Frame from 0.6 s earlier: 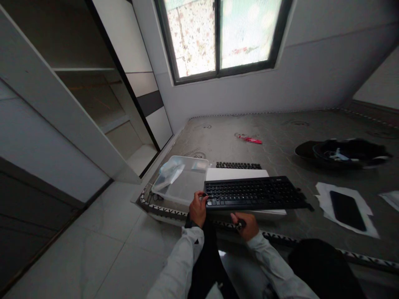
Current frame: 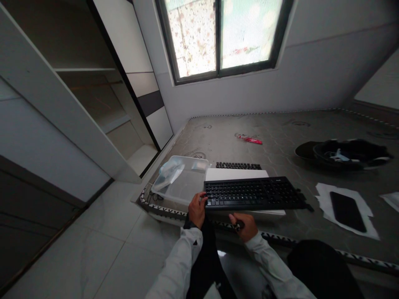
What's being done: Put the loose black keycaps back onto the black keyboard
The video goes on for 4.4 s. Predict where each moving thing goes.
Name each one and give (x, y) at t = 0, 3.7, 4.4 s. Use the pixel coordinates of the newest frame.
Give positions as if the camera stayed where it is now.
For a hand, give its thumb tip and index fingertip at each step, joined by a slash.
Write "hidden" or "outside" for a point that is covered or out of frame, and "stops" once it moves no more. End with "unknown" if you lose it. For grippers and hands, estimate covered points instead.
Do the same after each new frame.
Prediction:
black keycap puller tool: (239, 225) hidden (319, 211)
black keycap: (204, 198) (224, 167) (224, 167)
left hand: (205, 198)/(206, 194) (234, 170)/(227, 174) (228, 178)/(228, 175)

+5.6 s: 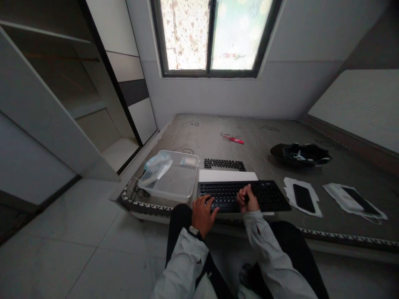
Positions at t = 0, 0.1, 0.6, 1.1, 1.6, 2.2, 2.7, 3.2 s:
black keycap puller tool: (247, 198) (240, 197) (225, 196) (226, 192) (225, 188) (225, 185) (223, 184) (224, 193)
right hand: (249, 185)/(245, 196) (242, 184)/(240, 196) (229, 183)/(230, 198) (227, 180)/(227, 195) (222, 180)/(223, 194) (221, 178)/(222, 191) (218, 179)/(219, 192) (227, 183)/(226, 196)

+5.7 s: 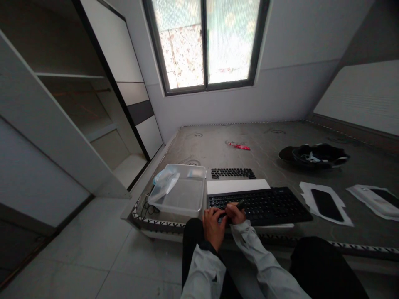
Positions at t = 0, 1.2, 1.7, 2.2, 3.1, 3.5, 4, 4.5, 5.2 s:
black keycap puller tool: (234, 209) (262, 213) (261, 211) (259, 211) stops
black keycap: hidden (220, 210) (222, 211) (223, 209) (223, 168) hidden hidden hidden hidden
left hand: (225, 217)/(226, 213) (223, 213)/(221, 208) (223, 212)/(222, 208) (223, 209)/(221, 207) (223, 172)/(222, 170) (223, 175)/(223, 174) unknown
right hand: (229, 204)/(235, 213) (256, 206)/(261, 215) (257, 204)/(260, 212) stops

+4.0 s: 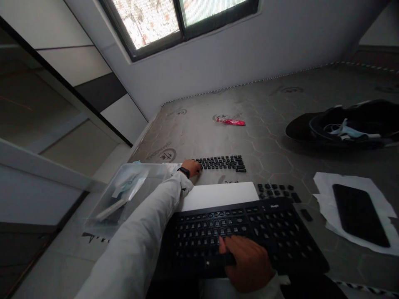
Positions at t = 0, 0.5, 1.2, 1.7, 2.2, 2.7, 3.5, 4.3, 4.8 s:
black keycap puller tool: (221, 260) (220, 260) (220, 259) (222, 254) (232, 255) (219, 272) (184, 271) (186, 249) (181, 246)
right hand: (223, 241)/(228, 256) (223, 240)/(227, 256) (223, 241)/(227, 255) (222, 240)/(226, 251) (223, 243)/(231, 251) (199, 266)/(211, 267) (185, 253)/(192, 268) (175, 233)/(184, 250) (165, 240)/(178, 249)

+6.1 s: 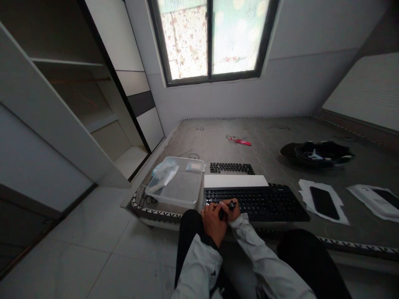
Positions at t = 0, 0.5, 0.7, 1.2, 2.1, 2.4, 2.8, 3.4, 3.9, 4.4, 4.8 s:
black keycap puller tool: (229, 207) (236, 198) (236, 196) (235, 193) (262, 212) (238, 219) (242, 217) stops
left hand: (223, 212)/(223, 209) (226, 213)/(226, 209) (226, 212)/(225, 207) (226, 212)/(223, 206) (220, 208)/(221, 205) (228, 215)/(228, 214) (230, 216)/(225, 212) (228, 213)/(231, 209) (228, 213)/(231, 212) (228, 214)/(227, 213) (229, 215)/(228, 213)
right hand: (218, 204)/(228, 213) (230, 193)/(235, 204) (229, 191)/(233, 202) (228, 191)/(232, 201) (251, 206)/(254, 218) (233, 220)/(230, 213) (233, 216)/(231, 212) (232, 217)/(233, 213) (231, 217)/(235, 217) (232, 217)/(233, 212) (233, 219)/(233, 213)

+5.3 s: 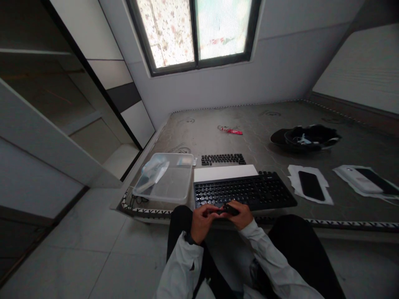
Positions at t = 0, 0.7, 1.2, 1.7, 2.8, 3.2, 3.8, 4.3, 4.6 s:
black keycap puller tool: (231, 210) (229, 209) (242, 199) (245, 196) (253, 194) (267, 197) (239, 196) (232, 194) (229, 188)
black keycap: (219, 212) (218, 209) (211, 158) hidden hidden hidden hidden hidden hidden
left hand: (219, 213)/(217, 211) (218, 213)/(217, 208) (211, 161)/(210, 159) (216, 163)/(215, 162) (219, 155)/(217, 155) (212, 197)/(213, 195) (223, 209)/(220, 198) (221, 209)/(220, 200) (220, 209)/(219, 201)
right hand: (221, 215)/(222, 210) (222, 208)/(222, 209) (238, 192)/(236, 197) (242, 188)/(242, 195) (246, 188)/(243, 195) (263, 189)/(257, 202) (241, 188)/(242, 197) (230, 184)/(233, 193) (224, 182)/(228, 191)

